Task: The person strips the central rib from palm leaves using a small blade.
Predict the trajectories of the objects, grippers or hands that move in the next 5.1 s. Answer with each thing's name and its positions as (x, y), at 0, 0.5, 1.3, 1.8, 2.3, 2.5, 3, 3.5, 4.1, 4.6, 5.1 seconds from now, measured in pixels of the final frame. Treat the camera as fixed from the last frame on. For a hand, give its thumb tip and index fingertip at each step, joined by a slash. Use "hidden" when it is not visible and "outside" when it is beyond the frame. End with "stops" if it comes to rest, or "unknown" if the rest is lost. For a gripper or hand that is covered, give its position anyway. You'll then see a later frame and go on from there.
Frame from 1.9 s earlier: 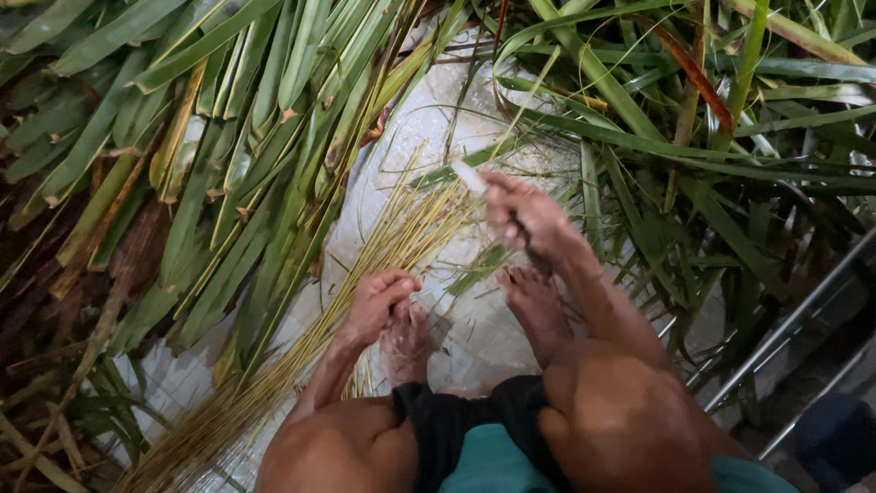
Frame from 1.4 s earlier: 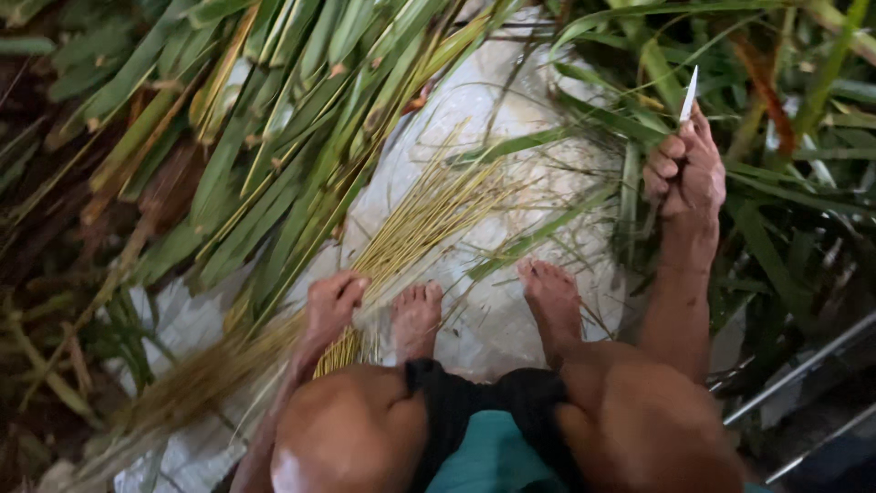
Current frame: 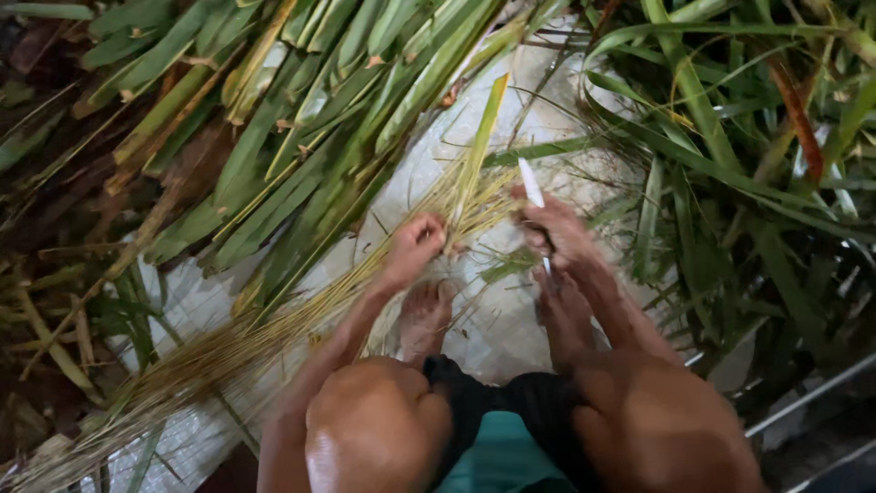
small knife with dark handle: (538, 216) (641, 197) (525, 217) (629, 169) (540, 230) (539, 228) (551, 265) (554, 212) outside (565, 172) (537, 199)
long green palm leaf with central rib: hidden hidden (478, 98) (627, 126) (569, 99) (571, 102) (590, 113) (575, 90) (280, 169) (557, 39) (532, 97)
short yellow-green palm leaf piece: (479, 148) (639, 118) hidden hidden hidden hidden hidden hidden hidden hidden hidden
left hand: (454, 239)/(451, 243) (457, 223)/(462, 208) (434, 236)/(429, 223) (482, 259)/(476, 248) (510, 186)/(510, 204) (508, 190)/(508, 209) (530, 225)/(523, 225) (475, 223)/(480, 209) (263, 259)/(266, 274) (510, 153)/(511, 144) (531, 163)/(524, 155)
right hand: (524, 208)/(523, 204) (649, 162)/(640, 169) (510, 212)/(507, 201) (620, 161)/(614, 152) (534, 221)/(527, 211) (533, 224)/(524, 208) (550, 249)/(539, 226) (534, 163)/(537, 151) outside (541, 164)/(535, 161) (509, 196)/(520, 207)

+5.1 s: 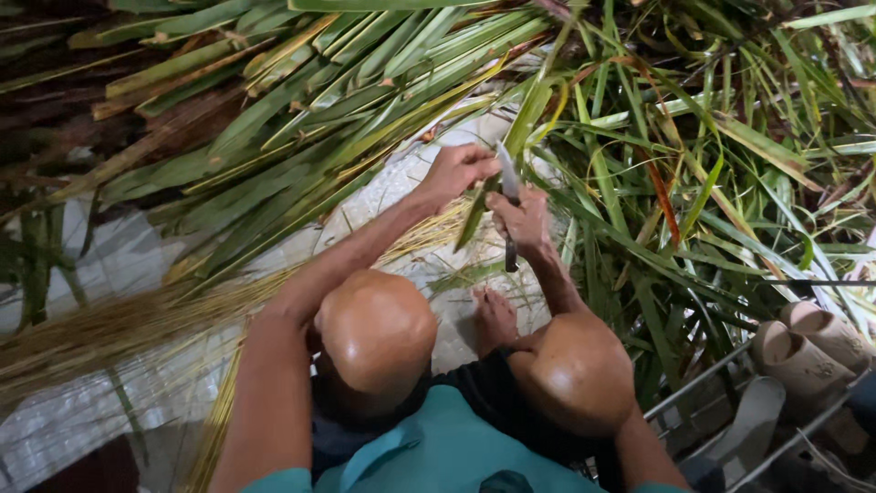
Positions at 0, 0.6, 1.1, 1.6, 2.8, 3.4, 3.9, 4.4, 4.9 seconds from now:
small knife with dark handle: (511, 203) (529, 201) (689, 197) (536, 185) (492, 217) (532, 215) (663, 181) (496, 227) (633, 192)
long green palm leaf with central rib: (523, 123) (455, 121) (392, 114) (494, 166) (556, 153) (509, 186) (477, 163) (523, 192) (519, 195)
left hand: (517, 166)/(509, 163) (471, 142)/(473, 143) (403, 117)/(401, 119) (499, 207)/(505, 197) (484, 204)/(488, 204) (468, 211)/(463, 222) (419, 204)/(415, 214) (486, 208)/(486, 214) (436, 229)/(434, 233)
right hand: (490, 196)/(496, 207) (521, 184)/(520, 192) (706, 182)/(692, 168) (525, 165)/(518, 175) (490, 213)/(482, 192) (522, 194)/(515, 182) (674, 171)/(687, 164) (498, 221)/(493, 202) (637, 173)/(643, 173)

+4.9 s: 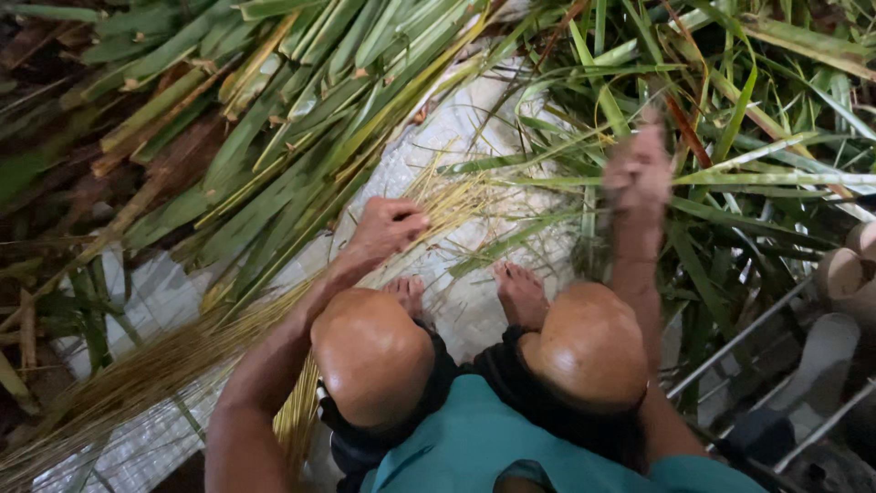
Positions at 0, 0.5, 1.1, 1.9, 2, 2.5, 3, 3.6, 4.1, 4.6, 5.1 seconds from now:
small knife with dark handle: (641, 144) (493, 213) (505, 198) (523, 194) (525, 197) (519, 207) (508, 202) (558, 183) (664, 148) (653, 169) (515, 207)
long green palm leaf with central rib: (513, 171) (518, 164) (553, 127) (500, 128) (479, 117) (492, 76) (530, 117) (565, 141) (514, 173) (521, 149) (523, 175)
left hand: (432, 223)/(431, 228) (472, 196)/(465, 217) (465, 208)/(454, 224) (432, 118)/(439, 108) (467, 144)/(449, 120) (477, 146)/(486, 152) (492, 174)/(495, 176) (464, 214)/(463, 219) (360, 231)/(363, 232) (436, 181)/(440, 186) (492, 199)/(496, 193)
right hand: (642, 121)/(648, 120) (495, 212)/(484, 187) (508, 197)/(503, 179) (505, 194)/(510, 202) (506, 190)/(509, 197) (519, 180)/(509, 180) (503, 193)/(491, 164) (554, 161)/(558, 141) (662, 144)/(679, 135) (643, 169)/(645, 160) (515, 207)/(505, 184)

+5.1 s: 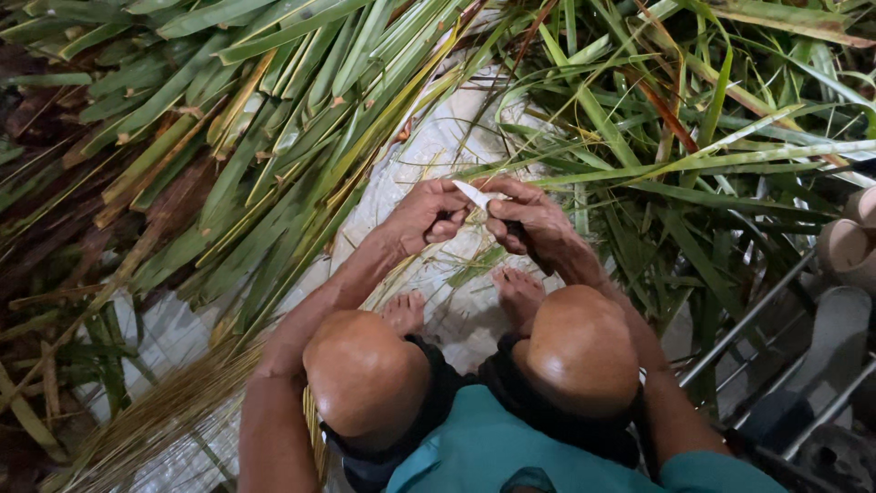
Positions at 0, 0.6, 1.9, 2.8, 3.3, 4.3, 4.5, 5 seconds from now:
small knife with dark handle: (495, 212) (570, 167) (483, 210) (488, 205) (476, 208) (537, 159) (541, 148) (479, 206)
long green palm leaf with central rib: (500, 181) (493, 191) (462, 178) (467, 190) (461, 189) (442, 192) (440, 192) (446, 196)
left hand: (472, 207)/(475, 201) (401, 246)/(402, 251) (441, 190)/(439, 184) (439, 213)/(437, 213) (439, 206)/(438, 209) (339, 284)/(343, 286) (327, 290)/(331, 287) (401, 242)/(400, 238)
right hand: (495, 213)/(483, 191) (569, 155)/(570, 128) (478, 199)/(466, 178) (486, 203)/(472, 173) (474, 207)/(460, 174) (531, 145)/(528, 117) (537, 137)/(538, 109) (469, 195)/(459, 172)

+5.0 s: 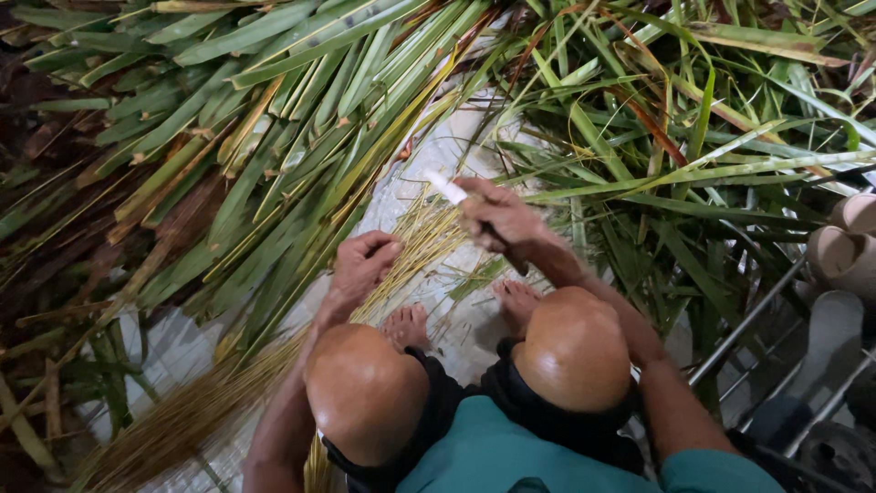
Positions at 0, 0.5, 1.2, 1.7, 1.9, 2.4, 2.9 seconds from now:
small knife with dark handle: (476, 216) (489, 202) (598, 127) (530, 170) (504, 187) (439, 229) (477, 183)
long green palm leaf with central rib: (445, 208) (441, 211) (389, 237) (313, 202) (305, 174) (405, 214) (395, 238)
left hand: (402, 253)/(401, 250) (390, 275)/(391, 271) (275, 337)/(281, 340) (240, 341)/(245, 338) (240, 311)/(243, 324) (384, 249)/(390, 253) (317, 310)/(322, 309)
right hand: (466, 207)/(457, 184) (481, 197)/(475, 172) (618, 108)/(606, 93) (649, 233)/(612, 275) (598, 168)/(577, 171) (422, 227)/(402, 204) (475, 197)/(462, 156)

